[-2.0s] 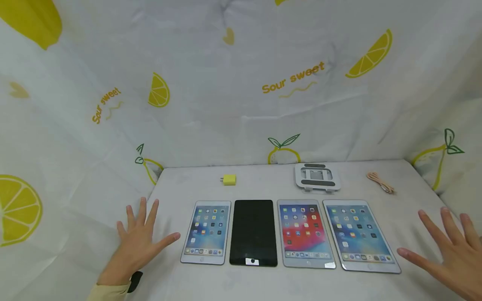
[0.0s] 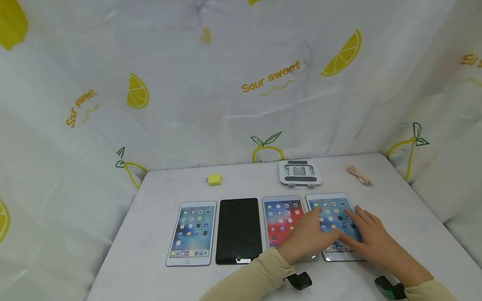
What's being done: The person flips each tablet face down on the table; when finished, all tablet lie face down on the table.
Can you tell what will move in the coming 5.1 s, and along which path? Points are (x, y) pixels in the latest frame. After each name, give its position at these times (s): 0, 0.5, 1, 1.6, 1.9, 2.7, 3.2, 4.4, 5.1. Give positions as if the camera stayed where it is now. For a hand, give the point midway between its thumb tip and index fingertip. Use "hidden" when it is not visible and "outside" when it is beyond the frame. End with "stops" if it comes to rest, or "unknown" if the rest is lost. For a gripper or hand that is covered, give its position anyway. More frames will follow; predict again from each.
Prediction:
large gold tablet with blue screen: (337, 226) (337, 226) (336, 225) (338, 223) (337, 223) (331, 221) (330, 221) (324, 221) (324, 222)
left hand: (339, 219) (337, 221) (335, 219) (330, 211) (327, 209) (323, 203) (321, 200) stops
right hand: (348, 222) (344, 224) (343, 225) (340, 223) (338, 220) (332, 218) (330, 215) (327, 212) (328, 210)

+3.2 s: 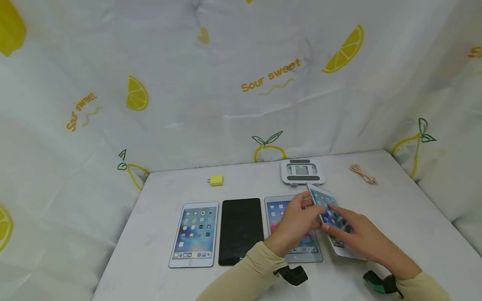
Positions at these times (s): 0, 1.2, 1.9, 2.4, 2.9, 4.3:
large gold tablet with blue screen: (333, 222) (327, 222) (328, 222) (331, 223) (334, 221) (346, 223)
left hand: (324, 200) (325, 198) (325, 199) (329, 207) (332, 217) (335, 222)
right hand: (334, 215) (331, 212) (332, 210) (335, 208) (341, 208) (372, 211)

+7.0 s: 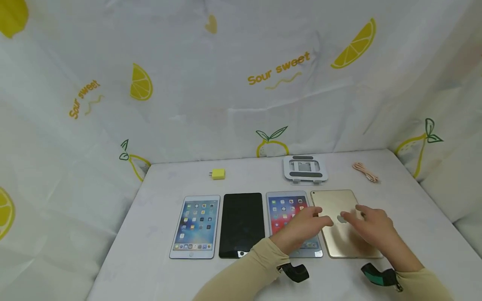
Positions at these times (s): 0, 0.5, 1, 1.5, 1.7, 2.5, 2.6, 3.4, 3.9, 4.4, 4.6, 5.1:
gold tablet with red screen: (293, 223) (293, 223) (292, 223) (292, 223) (291, 221) (288, 219) (287, 219) (284, 217) (281, 217) (279, 217) stops
left hand: (334, 216) (291, 208) (288, 212) (284, 210) (282, 207) (277, 201) (277, 201) (274, 197) (273, 195) stops

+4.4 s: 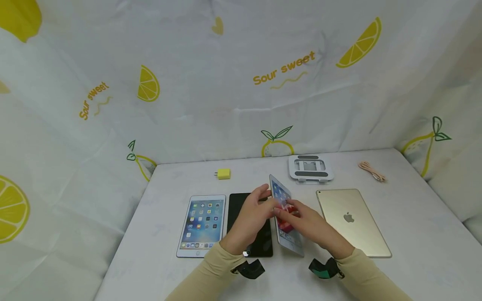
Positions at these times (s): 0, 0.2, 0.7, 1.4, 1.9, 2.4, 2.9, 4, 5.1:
gold tablet with red screen: (285, 216) (285, 216) (282, 215) (281, 215) (281, 215) (282, 216) (287, 216) (302, 222) (300, 223)
left hand: (279, 192) (279, 192) (279, 192) (279, 191) (281, 191) (282, 192) (287, 195) (288, 211) (287, 211)
right hand: (287, 206) (286, 207) (285, 206) (285, 205) (284, 206) (286, 205) (291, 201) (328, 213) (322, 216)

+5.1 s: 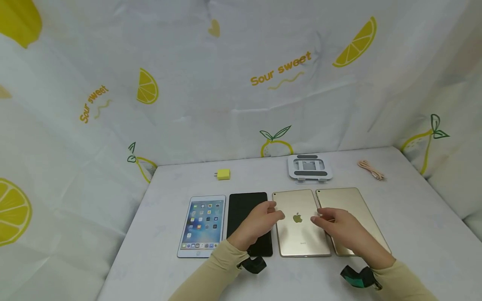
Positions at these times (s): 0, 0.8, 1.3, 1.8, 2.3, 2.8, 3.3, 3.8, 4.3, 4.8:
dark gray tablet with black screen: (249, 224) (249, 224) (249, 224) (248, 223) (249, 223) (247, 221) (244, 220) (243, 219) stops
left hand: (286, 210) (267, 205) (244, 211) (244, 210) (243, 209) (240, 204) (236, 202) (233, 199) (231, 197) (232, 195)
right hand: (321, 215) (298, 207) (264, 206) (259, 212) (258, 212) (258, 213) (257, 214) (252, 214) (249, 214) (247, 214)

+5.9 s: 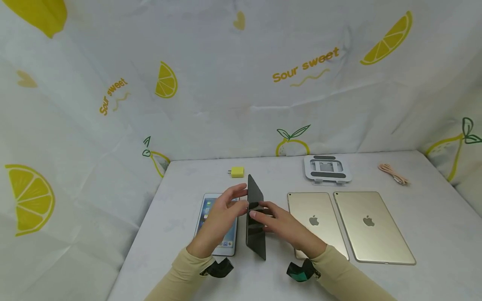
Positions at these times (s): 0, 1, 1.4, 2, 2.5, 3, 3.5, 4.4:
dark gray tablet with black screen: (255, 217) (256, 218) (258, 218) (268, 218) (274, 222) (271, 223) (268, 223) (266, 224)
left hand: (252, 193) (255, 194) (257, 197) (259, 208) (262, 212) (259, 211) (256, 209) (254, 209)
right hand: (261, 209) (259, 207) (262, 206) (279, 206) (295, 211) (294, 211) (291, 214) (291, 216)

